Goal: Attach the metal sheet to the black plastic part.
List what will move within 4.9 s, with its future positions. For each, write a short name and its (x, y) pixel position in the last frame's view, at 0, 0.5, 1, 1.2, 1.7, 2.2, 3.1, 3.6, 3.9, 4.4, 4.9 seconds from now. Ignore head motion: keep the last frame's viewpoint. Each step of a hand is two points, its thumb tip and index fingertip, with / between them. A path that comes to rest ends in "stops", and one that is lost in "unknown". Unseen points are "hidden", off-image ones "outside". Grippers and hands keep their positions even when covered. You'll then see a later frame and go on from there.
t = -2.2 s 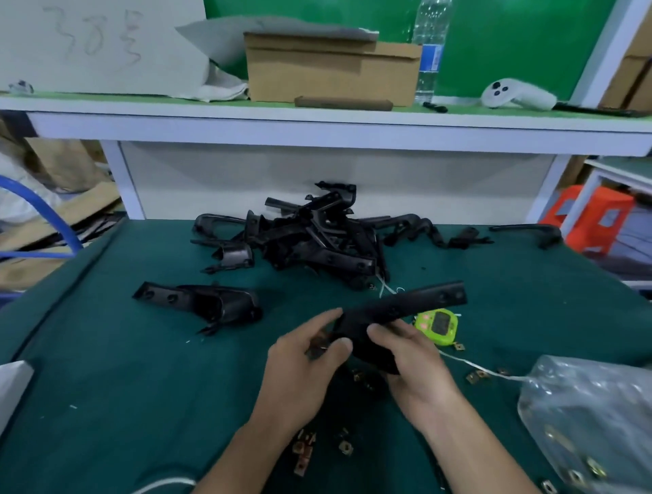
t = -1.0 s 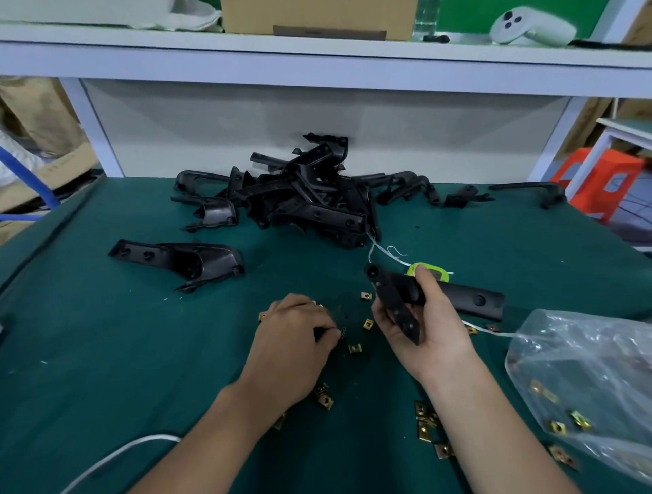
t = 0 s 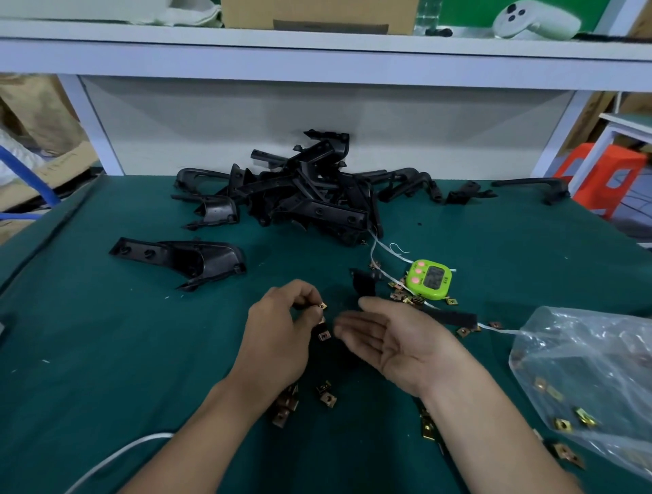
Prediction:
brass metal clip: (322, 307) (331, 307) (324, 312) (326, 315) (323, 324) (323, 329) (329, 308) hidden hidden hidden hidden
left hand: (316, 309)/(322, 309) (327, 309)/(331, 309) (322, 313)/(323, 302) (326, 318)/(323, 304) (319, 328)/(334, 316) (318, 331)/(341, 321) (325, 310)/(338, 295) (346, 310)/(324, 345) (340, 298)/(327, 339) (331, 297)/(327, 333) (338, 304)/(332, 341)
right hand: (351, 305)/(339, 318) (332, 316)/(331, 309) (322, 320)/(323, 319) (319, 327)/(326, 329) (315, 348)/(320, 334) (317, 351)/(317, 334) (329, 316)/(328, 321) (331, 333)/(333, 336) (332, 331)/(334, 333) (331, 323)/(328, 322) (319, 333)/(324, 321)

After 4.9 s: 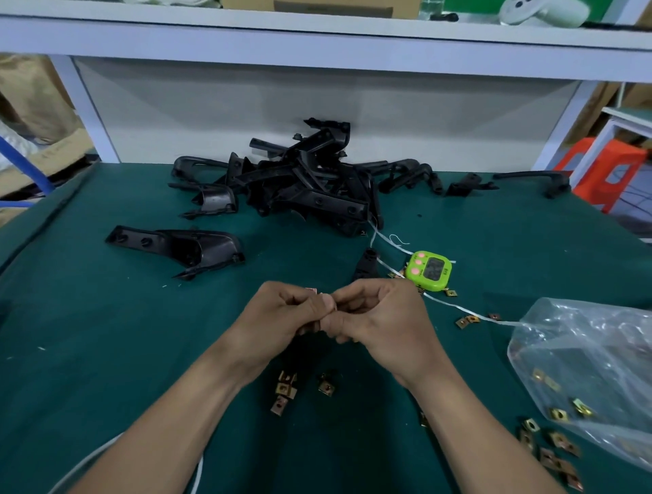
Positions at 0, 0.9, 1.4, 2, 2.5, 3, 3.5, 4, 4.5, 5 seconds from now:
black plastic angled part: (367, 269) (379, 287) (380, 292) (366, 304) (358, 307) (356, 313) (341, 330) (377, 296) stops
brass metal clip: hidden (312, 286) (323, 294) (335, 304) (331, 302) (341, 313) (333, 326) (367, 277) (369, 275) (364, 278)
left hand: (338, 294)/(331, 330) (306, 292)/(310, 283) (315, 300)/(321, 294) (329, 304)/(332, 309) (325, 302)/(329, 307) (342, 312)/(335, 327) (333, 334)/(322, 344) (330, 361)/(342, 342) (340, 301)/(351, 312) (348, 320)/(359, 312)
right hand: (318, 323)/(324, 310) (369, 295)/(393, 287) (389, 304)/(396, 276) (389, 319)/(387, 306) (387, 318)/(378, 311) (382, 320)/(371, 307) (333, 321)/(344, 326) (377, 310)/(381, 291) (383, 313)/(383, 293) (385, 312)/(376, 285)

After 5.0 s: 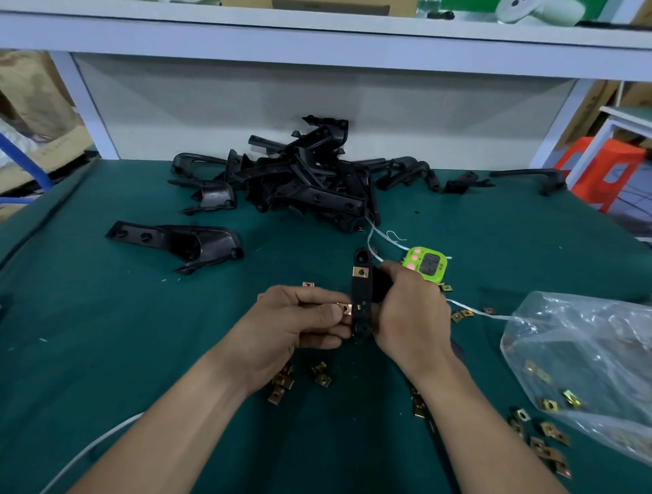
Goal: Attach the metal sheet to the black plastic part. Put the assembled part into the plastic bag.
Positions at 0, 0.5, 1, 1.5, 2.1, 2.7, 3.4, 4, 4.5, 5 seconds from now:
black plastic angled part: (371, 287) (366, 294) (366, 296) (363, 288) (389, 271) outside hidden hidden hidden hidden
brass metal clip: (361, 272) (355, 285) (352, 288) (349, 280) (373, 258) outside hidden hidden hidden hidden
brass metal clip: (346, 309) (348, 323) (357, 322) (355, 311) hidden hidden hidden hidden hidden hidden
left hand: (343, 312)/(354, 304) (346, 327)/(354, 321) (355, 327)/(363, 312) (356, 315)/(369, 288) (364, 296)/(383, 265) outside outside (539, 225)/(573, 217) (264, 234)/(261, 219) (314, 304)/(314, 287)
right hand: (381, 305)/(372, 279) (381, 303)/(375, 287) (394, 301)/(383, 296) (373, 307)/(379, 294) (380, 280)/(403, 276) outside outside (557, 250)/(533, 249) (337, 206)/(352, 183) (336, 176)/(338, 189)

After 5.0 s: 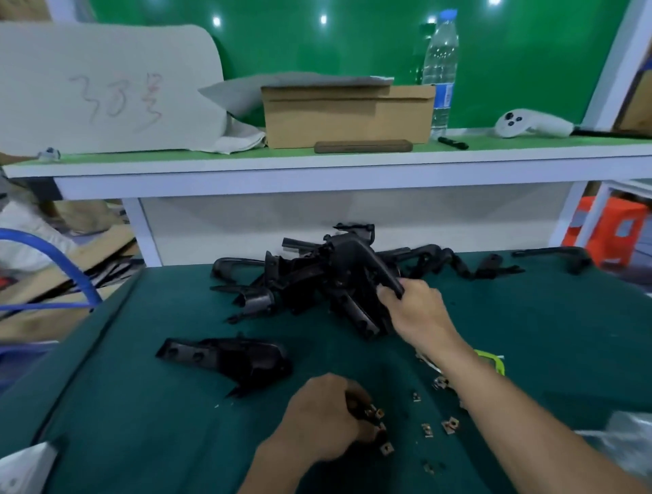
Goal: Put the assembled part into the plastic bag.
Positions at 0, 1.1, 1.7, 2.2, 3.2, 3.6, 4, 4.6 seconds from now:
black plastic angled part: (359, 260) (478, 369) (451, 383) (441, 386) (439, 392) (439, 396) (433, 402) (424, 419)
left hand: (378, 430)/(372, 407) (431, 436)/(431, 411) (401, 408)/(414, 428) (396, 405)/(402, 402) (395, 397)/(410, 386) (409, 403)/(419, 394) (407, 401)/(415, 391) (403, 406)/(400, 372)
right hand: (381, 286)/(383, 297) (475, 380)/(474, 383) (451, 396)/(465, 390) (455, 402)/(459, 395) (487, 412)/(460, 399) (492, 412)/(458, 395) (494, 414)/(449, 390) (471, 424)/(452, 419)

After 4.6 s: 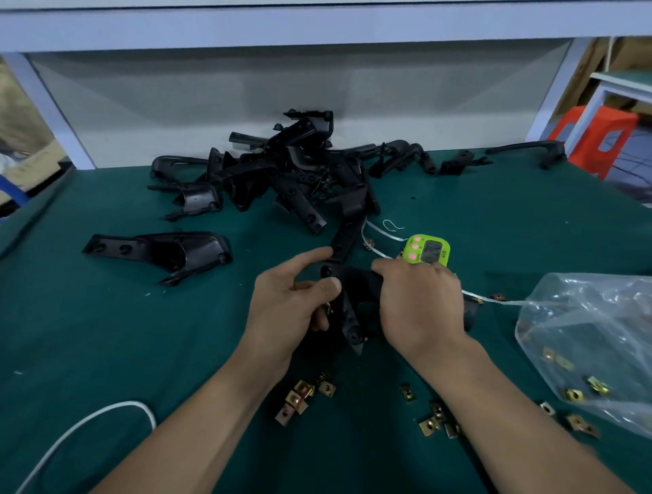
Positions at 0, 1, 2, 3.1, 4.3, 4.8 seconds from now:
black plastic angled part: (357, 293) (397, 265) (388, 257) (403, 250) (393, 255) (396, 263)
brass metal clip: hidden (381, 243) (385, 222) (413, 214) (402, 219) (412, 234)
left hand: (335, 280)/(333, 248) (346, 320)/(367, 309) (347, 285)/(356, 283) (349, 300)/(357, 282) (356, 307)/(364, 292) (352, 304)/(363, 280)
right hand: (405, 297)/(385, 292) (410, 288)/(410, 266) (361, 294)/(377, 308) (362, 296)/(368, 303) (357, 301)/(360, 305) (356, 303)/(359, 308)

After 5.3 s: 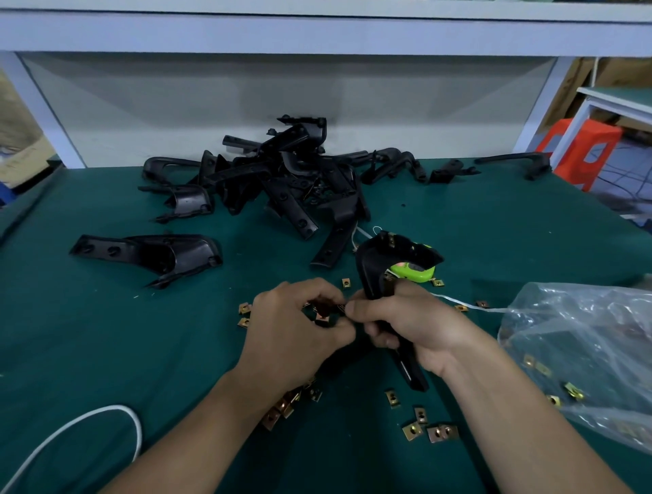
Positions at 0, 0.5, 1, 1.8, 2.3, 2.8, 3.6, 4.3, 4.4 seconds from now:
black plastic angled part: (379, 270) (377, 273) (428, 248) (404, 252) (400, 249) (385, 278) (377, 281) stops
brass metal clip: (391, 239) (385, 244) (427, 220) (405, 221) (410, 217) (369, 258) (362, 263) (360, 264) (357, 266)
brass metal clip: hidden hidden hidden hidden (333, 284) (346, 290) (353, 299) stops
left hand: (348, 319)/(349, 309) (353, 330)/(347, 321) (325, 298)/(324, 301) (352, 312)/(353, 285) (335, 287)/(339, 287) (345, 292)/(350, 276) (358, 313)/(351, 293) (354, 312)/(350, 297) (357, 316)/(352, 300)
right hand: (344, 311)/(348, 315) (349, 322)/(356, 323) (415, 275)/(433, 287) (377, 291)/(376, 293) (367, 289)/(372, 296) (405, 293)/(399, 276) (410, 296)/(396, 278) stops

